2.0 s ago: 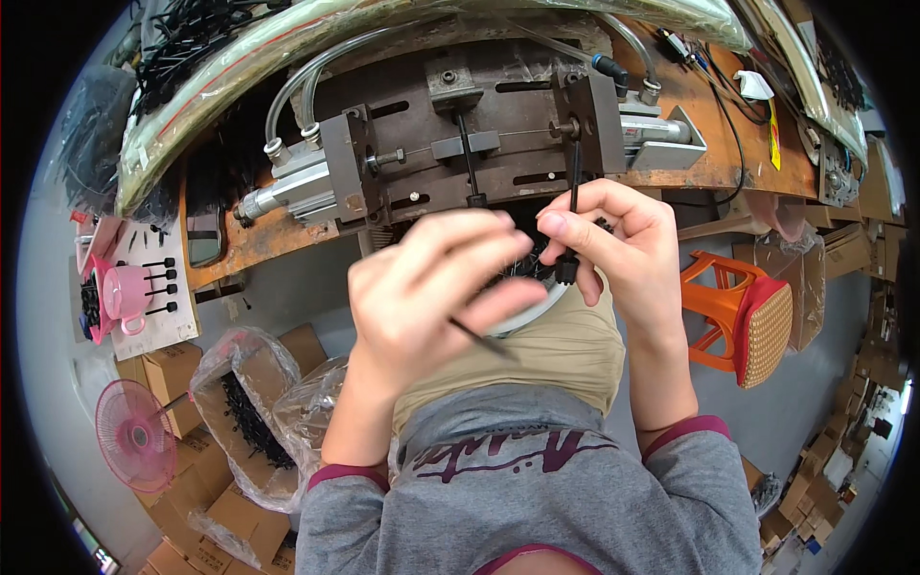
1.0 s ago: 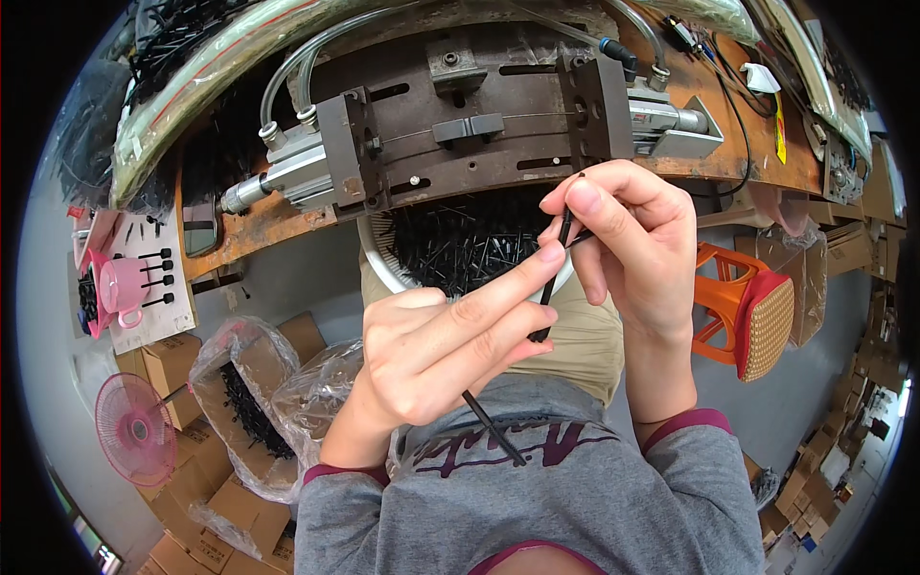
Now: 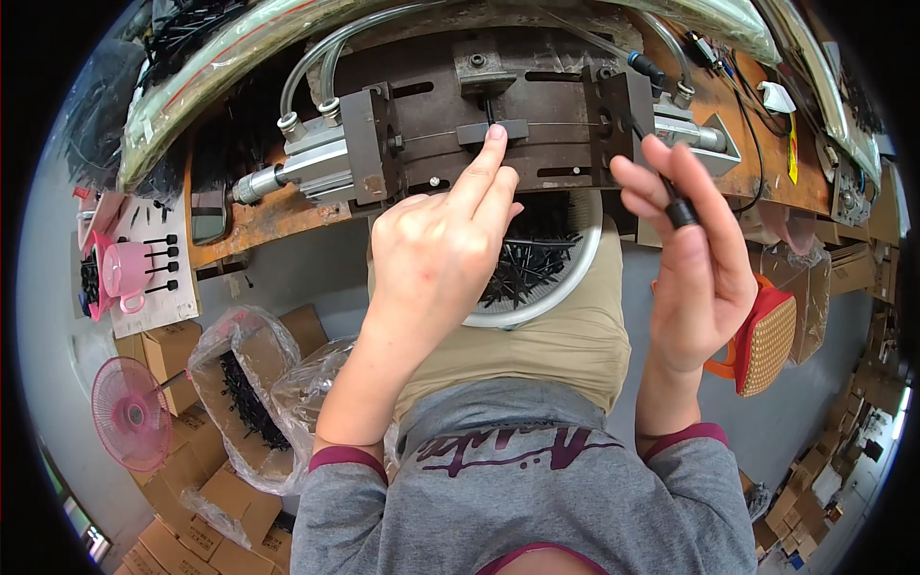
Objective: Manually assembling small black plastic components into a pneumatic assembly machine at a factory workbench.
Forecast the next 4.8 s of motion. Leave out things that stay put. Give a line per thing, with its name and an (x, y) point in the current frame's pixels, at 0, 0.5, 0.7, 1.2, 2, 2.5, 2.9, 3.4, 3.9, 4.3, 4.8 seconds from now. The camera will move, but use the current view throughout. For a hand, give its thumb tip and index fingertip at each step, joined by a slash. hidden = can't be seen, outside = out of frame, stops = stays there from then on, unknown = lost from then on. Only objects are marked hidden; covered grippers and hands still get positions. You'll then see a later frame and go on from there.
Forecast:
black plastic stem with cap: (519, 315) (533, 246) (514, 277) (366, 211) (354, 251) (400, 234) (427, 214) (470, 241) (518, 295) (521, 304) (520, 308)
black plastic stem with cap: (667, 187) (606, 210) (576, 180) (505, 275) (496, 284) (500, 143) (494, 116) (489, 115) hidden hidden hidden
small black plastic tip: hidden hidden hidden hidden hidden hidden hidden hidden (538, 232) (559, 216) (550, 221)
left hand: (508, 207)/(496, 184) (506, 211)/(497, 182) (509, 236)/(498, 210) (456, 182)/(478, 156) (465, 208)/(488, 216) (476, 265)/(464, 202) (438, 280)/(411, 181) (482, 346)/(447, 293) (510, 383)/(497, 343) stops
right hand: (694, 230)/(677, 148) (588, 257)/(607, 226) (572, 256)/(586, 225) (514, 346)/(525, 305) (507, 359)/(516, 323) (521, 223)/(524, 200) (516, 215)/(515, 196) (507, 208)/(511, 198) (556, 174)/(522, 192) (595, 162)/(526, 191) (587, 169)/(516, 200)

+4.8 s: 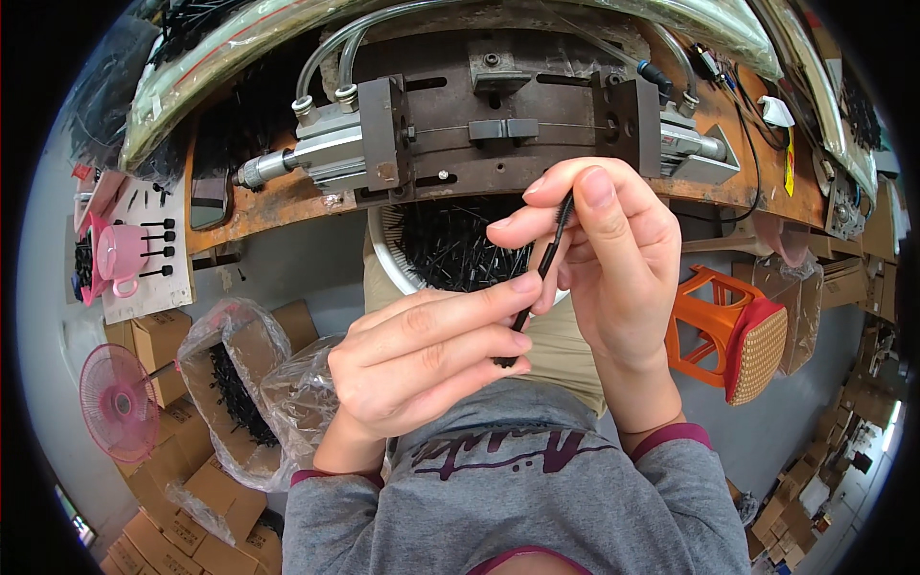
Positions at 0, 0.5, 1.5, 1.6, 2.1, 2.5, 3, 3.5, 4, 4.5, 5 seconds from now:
black plastic stem with cap: (529, 299) (526, 304) (548, 262) (543, 262) (287, 290) (218, 343) (113, 311) (164, 268) (164, 238) (159, 231) hidden
small black plastic tip: (563, 214) (561, 220) (576, 196) (573, 196) hidden hidden hidden hidden hidden hidden hidden
left hand: (518, 373)/(505, 330) (514, 372)/(502, 333) (514, 354)/(516, 318) (508, 349)/(510, 317) (349, 330)/(307, 314) (267, 349)/(205, 339) (124, 301)/(115, 297) (174, 267)/(167, 270) (183, 235)/(166, 236) (181, 246)/(150, 249) (175, 192)/(129, 181)
right hand: (602, 165)/(530, 192) (602, 169)/(528, 193) (631, 179)/(545, 179) (593, 192)/(527, 195) unknown

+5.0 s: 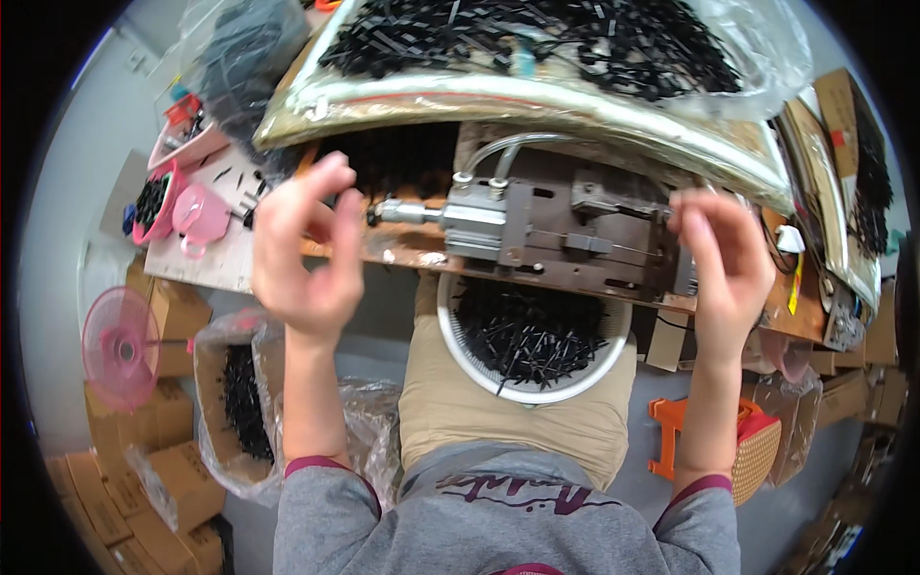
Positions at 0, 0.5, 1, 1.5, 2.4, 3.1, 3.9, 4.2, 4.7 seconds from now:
black plastic stem with cap: hidden hidden (691, 58) (651, 217) (587, 233) (588, 231) hidden hidden hidden
black plastic stem with cap: hidden hidden hidden (688, 185) (685, 305) (621, 284) (588, 232) (589, 233) hidden
left hand: (349, 195)/(331, 162) (500, 328)/(504, 313) (506, 336)/(511, 309) (592, 281)/(595, 226) (573, 305)/(582, 285) (578, 303)/(584, 284) (578, 380)/(577, 341) (584, 373)/(584, 352) (563, 433)/(566, 375)
right hand: (690, 218)/(689, 202) (672, 92)/(636, 55) (676, 65)/(674, 57) (630, 230)/(637, 196) (687, 325)/(677, 268) (610, 343)/(624, 322) (587, 314)/(592, 293) (586, 312)/(591, 297) (672, 68)/(649, 45)

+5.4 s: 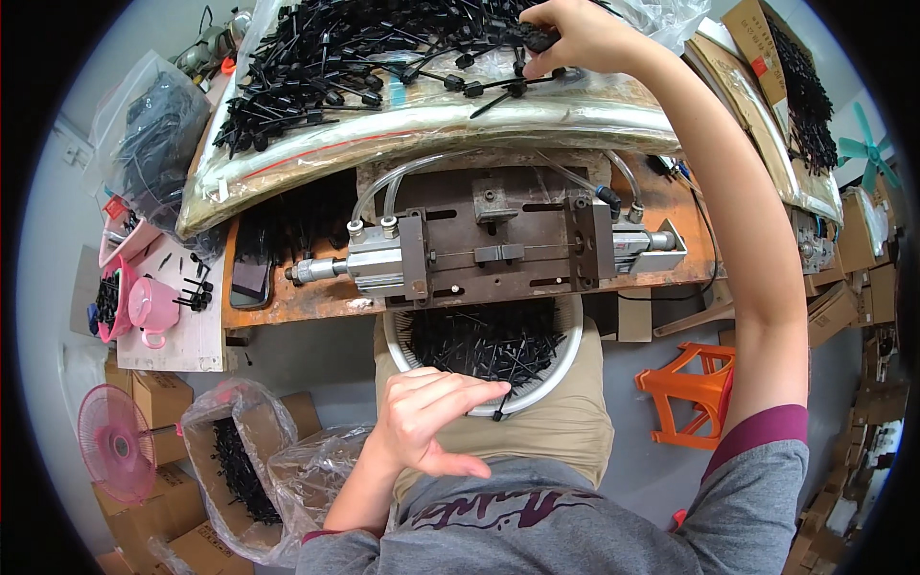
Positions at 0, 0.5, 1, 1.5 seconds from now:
bunch of black plastic stems with caps: (538, 37) (553, 130) (563, 283) (621, 282)
left hand: (501, 473)/(500, 386) (476, 481)/(497, 378) (495, 309)/(482, 248) (502, 339)/(491, 303)
right hand: (537, 71)/(544, 46) outside (516, 286)/(516, 263) (578, 272)/(569, 252)

